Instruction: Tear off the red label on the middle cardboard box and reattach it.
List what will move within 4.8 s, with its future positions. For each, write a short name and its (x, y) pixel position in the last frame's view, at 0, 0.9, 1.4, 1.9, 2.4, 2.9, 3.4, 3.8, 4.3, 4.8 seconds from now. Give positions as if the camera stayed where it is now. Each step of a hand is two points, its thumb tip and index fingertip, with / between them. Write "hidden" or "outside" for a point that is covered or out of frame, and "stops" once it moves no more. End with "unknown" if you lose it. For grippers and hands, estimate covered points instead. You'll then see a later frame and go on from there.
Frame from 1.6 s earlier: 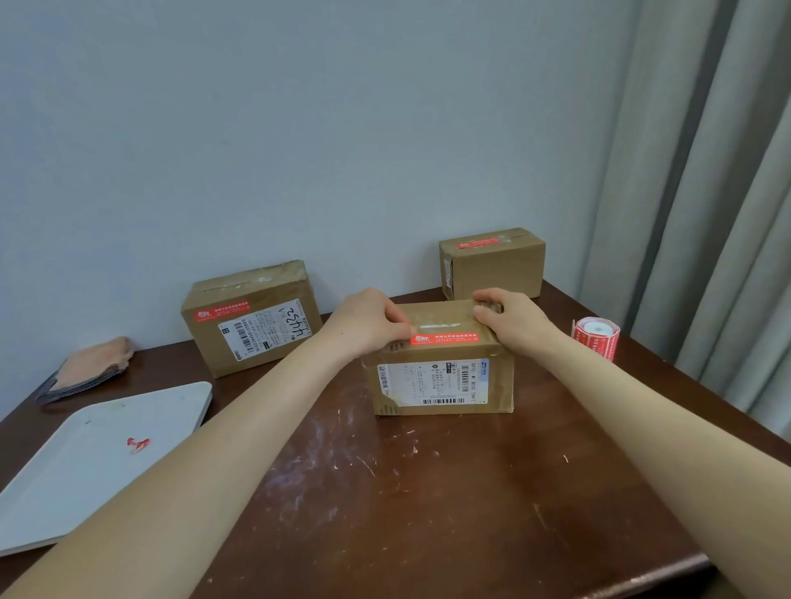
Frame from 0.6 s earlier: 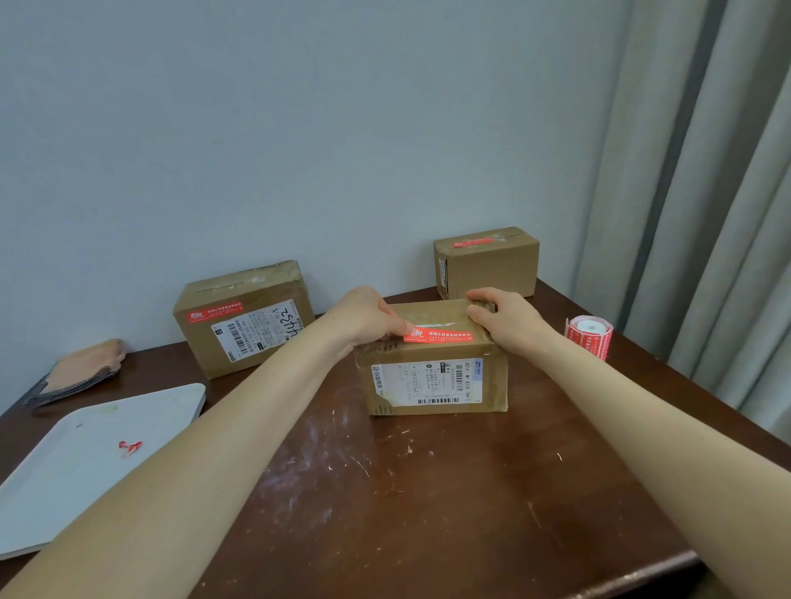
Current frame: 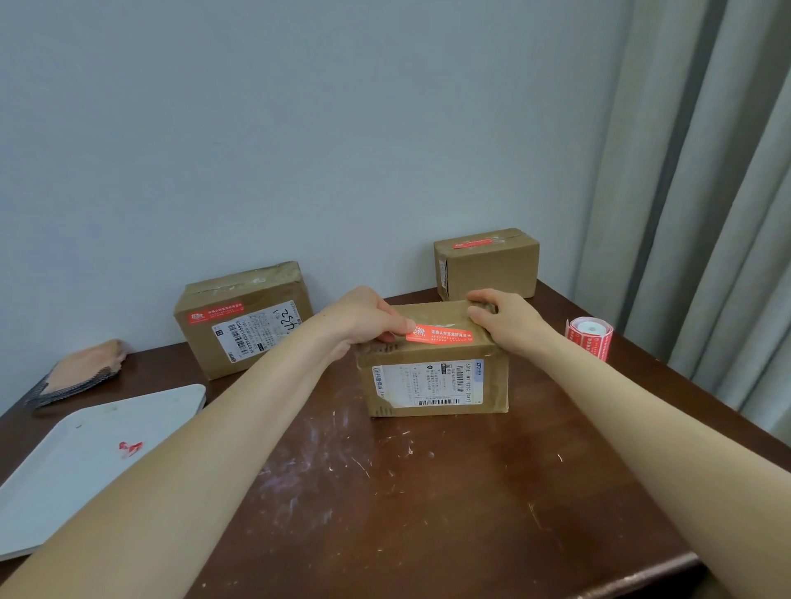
red sticker label: (440, 335) (417, 290) (419, 295) (416, 301) (420, 296) (403, 315) (391, 322) stops
left hand: (416, 325)/(408, 328) (389, 281)/(383, 300) (398, 290)/(392, 297) (396, 298)/(390, 298) (400, 293)/(397, 297) (385, 307)/(378, 313) (373, 318)/(368, 324) stops
right hand: (468, 302)/(464, 288) (431, 253)/(443, 290) (436, 284)/(445, 297) (433, 299)/(442, 298) (437, 285)/(446, 296) (420, 306)/(431, 317) (406, 313)/(425, 319) (407, 318)/(426, 322) (407, 320)/(428, 323) (405, 315)/(434, 322)

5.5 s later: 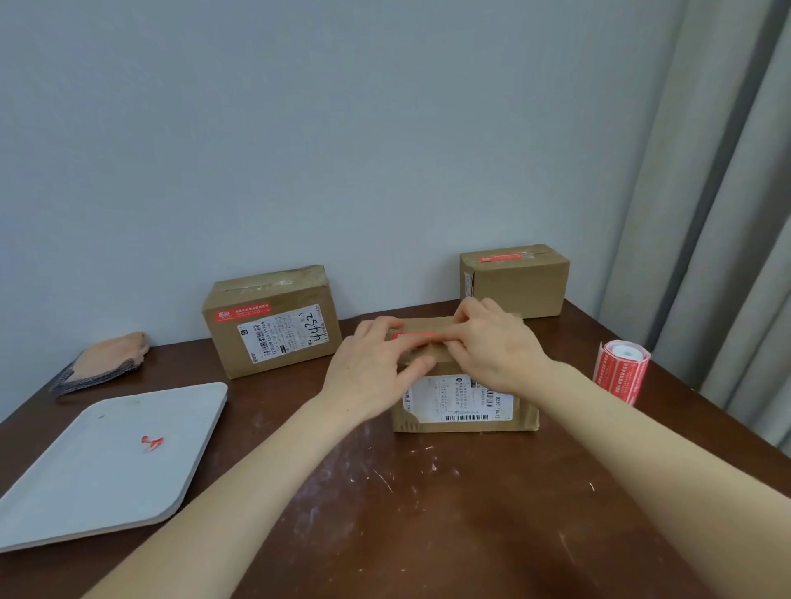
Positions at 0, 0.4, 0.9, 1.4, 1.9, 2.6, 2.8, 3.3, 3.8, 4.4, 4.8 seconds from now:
left hand: (430, 352)/(430, 327) (429, 362)/(411, 330) (430, 373)/(406, 315) (430, 373)/(400, 316) (434, 368)/(406, 328) (442, 374)/(427, 329) (441, 374)/(426, 328) (436, 371)/(413, 326) (447, 373)/(426, 320) (443, 371)/(414, 323) (439, 366)/(422, 329)
right hand: (444, 332)/(423, 329) (455, 333)/(441, 336) (457, 329)/(441, 320) (460, 325)/(445, 324) (478, 329)/(453, 330) (481, 330)/(454, 328) (482, 329)/(447, 323) (485, 327)/(456, 327) (468, 328)/(438, 316) (478, 326)/(452, 324) (480, 329)/(454, 329)

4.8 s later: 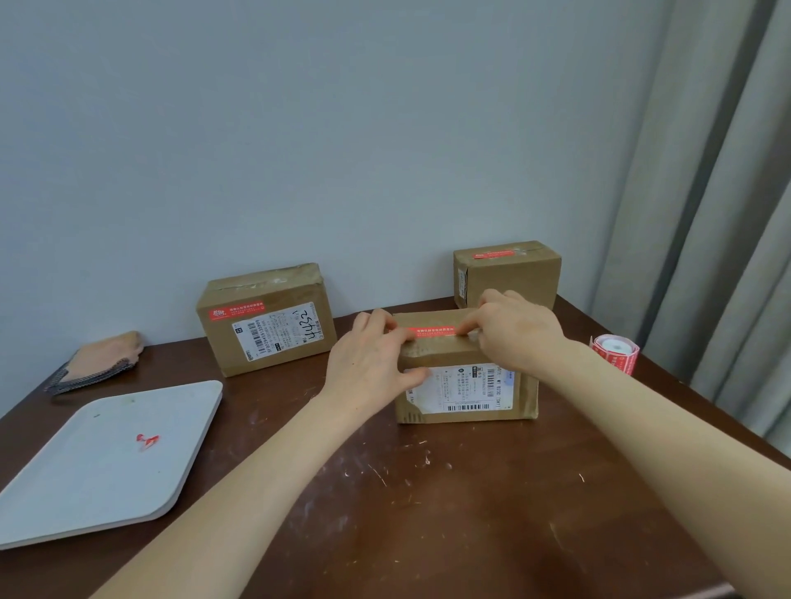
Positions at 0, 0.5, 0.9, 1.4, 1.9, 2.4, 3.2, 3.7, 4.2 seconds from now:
left hand: (432, 361)/(414, 324) (434, 364)/(406, 307) (435, 367)/(407, 314) (425, 363)/(405, 314) (425, 361)/(408, 321) (423, 362)/(393, 304) (425, 359)/(407, 312) (426, 356)/(408, 316) (432, 359)/(406, 305)
right hand: (472, 324)/(446, 324) (461, 320)/(449, 315) (454, 324)/(443, 318) (464, 323)/(453, 318) (464, 325)/(446, 325) (469, 320)/(454, 311) (464, 321)/(450, 318) (464, 322)/(450, 324) (432, 357)/(450, 312)

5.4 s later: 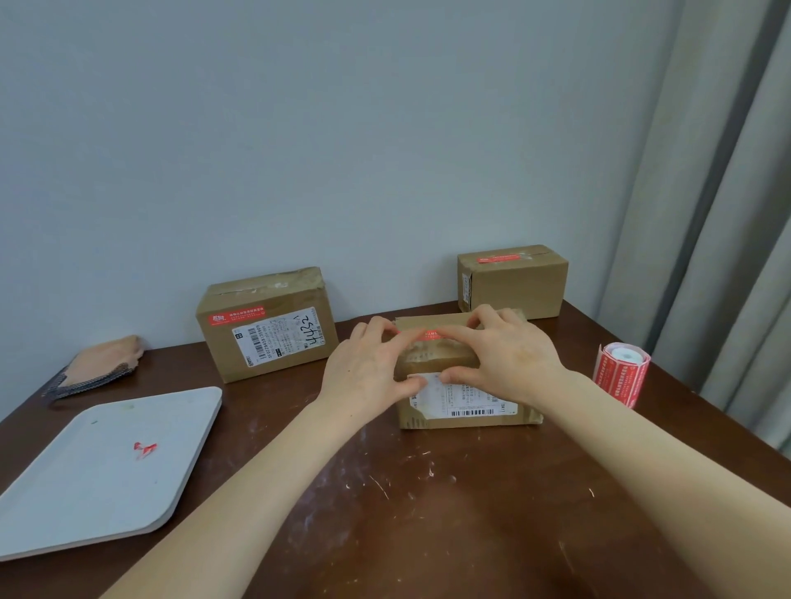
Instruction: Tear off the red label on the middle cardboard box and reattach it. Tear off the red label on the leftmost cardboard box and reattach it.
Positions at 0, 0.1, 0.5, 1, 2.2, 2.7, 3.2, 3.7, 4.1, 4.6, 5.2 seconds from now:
small cardboard box with white shipping label: (467, 373) (467, 373) (467, 373) (466, 369) (448, 316) (444, 314) (416, 289) (411, 293) stops
left hand: (429, 370)/(426, 320) (433, 370)/(425, 322) (426, 366)/(408, 318) (413, 317)/(406, 330) (413, 304)/(382, 251) (408, 315)/(377, 252) (378, 261)/(363, 260) (384, 284)/(378, 282) (392, 286)/(373, 272) (376, 270)/(376, 265) (375, 269)/(375, 271)
right hand: (433, 368)/(432, 320) (432, 369)/(434, 324) (447, 369)/(455, 327) (492, 316)/(521, 296) (485, 265)/(499, 274) (489, 265)/(503, 276) (459, 274)/(470, 263) (450, 287)/(450, 272) (452, 285)/(450, 268) (414, 282)/(412, 268) (419, 278)/(415, 271)

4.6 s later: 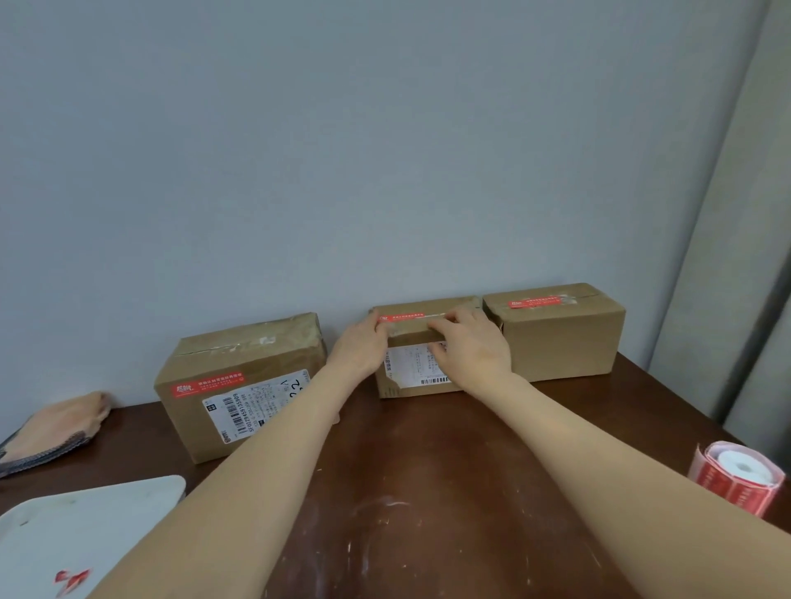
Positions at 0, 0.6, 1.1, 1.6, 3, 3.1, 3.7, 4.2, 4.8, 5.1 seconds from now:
cardboard box with handwritten 4452: (242, 385) (242, 385) (242, 385) (251, 404) (495, 469) (495, 468) stops
left hand: (385, 319)/(385, 310) (383, 320)/(383, 319) (205, 331)/(193, 302) (172, 347)/(171, 382) (388, 406)/(387, 366) (393, 408)/(395, 374) (393, 399)/(399, 389) (392, 389)/(391, 398) (390, 385)/(389, 397) (392, 395)/(392, 369)
right hand: (432, 336)/(429, 316) (438, 330)/(433, 318) (293, 355)/(327, 316) (288, 359)/(321, 324) (491, 385)/(488, 370) (495, 384)/(489, 370) (502, 383)/(496, 371) (502, 387)/(499, 375) (479, 402)/(501, 372) (480, 401)/(502, 369)

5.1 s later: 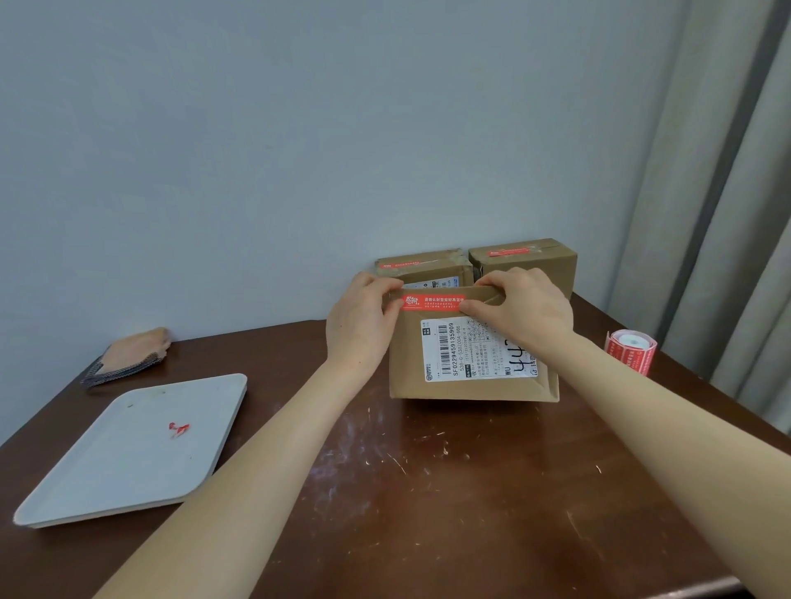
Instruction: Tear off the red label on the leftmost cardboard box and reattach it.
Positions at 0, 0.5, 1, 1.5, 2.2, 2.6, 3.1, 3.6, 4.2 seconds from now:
left hand: (399, 293)/(399, 279) (402, 295)/(402, 298) (405, 291)/(404, 301) (405, 293)/(404, 299) (403, 299)/(405, 302) (408, 297)/(404, 294) (406, 296)/(406, 299) (409, 305)/(408, 303) (411, 305)/(406, 302)

